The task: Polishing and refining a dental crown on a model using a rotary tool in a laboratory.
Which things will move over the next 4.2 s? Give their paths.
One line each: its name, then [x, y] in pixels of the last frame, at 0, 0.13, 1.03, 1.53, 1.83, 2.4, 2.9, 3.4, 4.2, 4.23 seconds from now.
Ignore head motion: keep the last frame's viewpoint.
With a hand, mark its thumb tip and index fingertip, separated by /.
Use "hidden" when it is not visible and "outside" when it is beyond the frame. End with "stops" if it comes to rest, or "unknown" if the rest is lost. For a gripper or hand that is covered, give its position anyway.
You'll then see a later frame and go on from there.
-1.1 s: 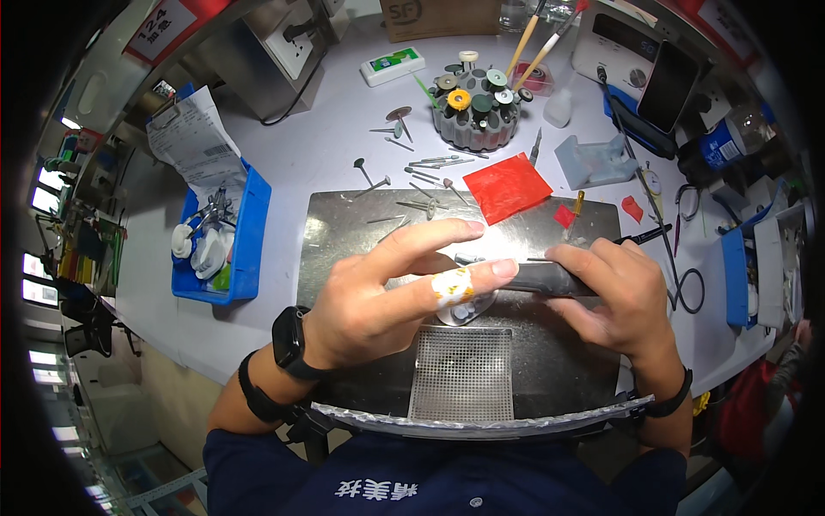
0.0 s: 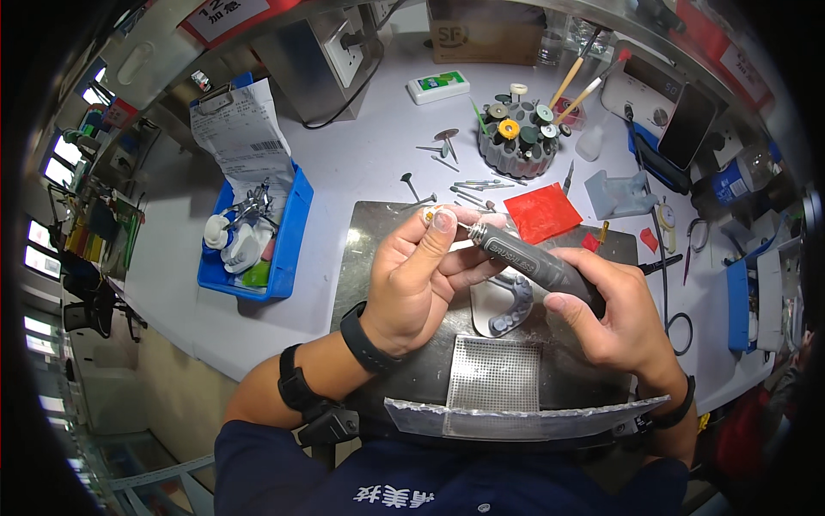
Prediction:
dark gray rotary handpiece: [536, 264] [535, 260] [521, 262] [505, 229] [597, 296] [565, 298] [566, 300] [567, 299] [557, 302] [557, 302]
thin metal bur: [463, 226] [461, 220] [444, 222] [475, 223] [496, 224] [511, 220] stops
left hand: [436, 215]/[473, 211] [441, 217]/[467, 212] [495, 261]/[497, 211] [463, 221]/[464, 195] [525, 246]/[522, 198] [490, 283]/[502, 271] [487, 283]/[499, 275] [486, 283]/[491, 270] [484, 280]/[487, 275] [484, 279]/[487, 275]
right hand: [549, 303]/[550, 259] [550, 302]/[551, 258] [550, 302]/[545, 267] [554, 275]/[551, 242] [547, 313]/[551, 231] [518, 321]/[535, 273] [521, 318]/[537, 268] [530, 316]/[534, 271] [520, 324]/[525, 273] [520, 323]/[525, 273]

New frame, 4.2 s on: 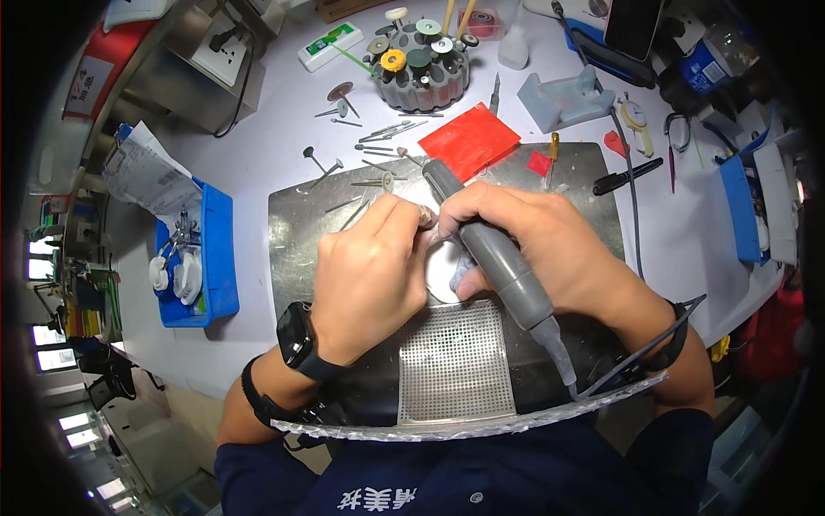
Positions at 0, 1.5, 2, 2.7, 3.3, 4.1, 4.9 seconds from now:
dark gray rotary handpiece: [495, 252] [583, 79] [583, 79] [583, 79] [583, 79] [583, 79] [617, 98]
gray dental arch model on white base: [449, 268] [453, 267] [444, 249] [443, 287] [353, 259] [440, 262] [459, 251]
small dental crown piece: hidden [449, 231] hidden hidden hidden [482, 235] [435, 245]
thin metal bur: [412, 159] hidden hidden hidden hidden hidden [541, 149]
left hand: [413, 240]/[410, 235] [447, 248]/[430, 193] [451, 272]/[452, 185] [441, 273]/[468, 227] [297, 217]/[356, 171] [455, 251]/[456, 215] [414, 240]/[440, 216]
right hand: [465, 282]/[449, 223] [475, 245]/[468, 216] [470, 253]/[490, 229] [458, 290]/[493, 276] [523, 192]/[552, 201] [495, 223]/[444, 231] [595, 84]/[599, 100]

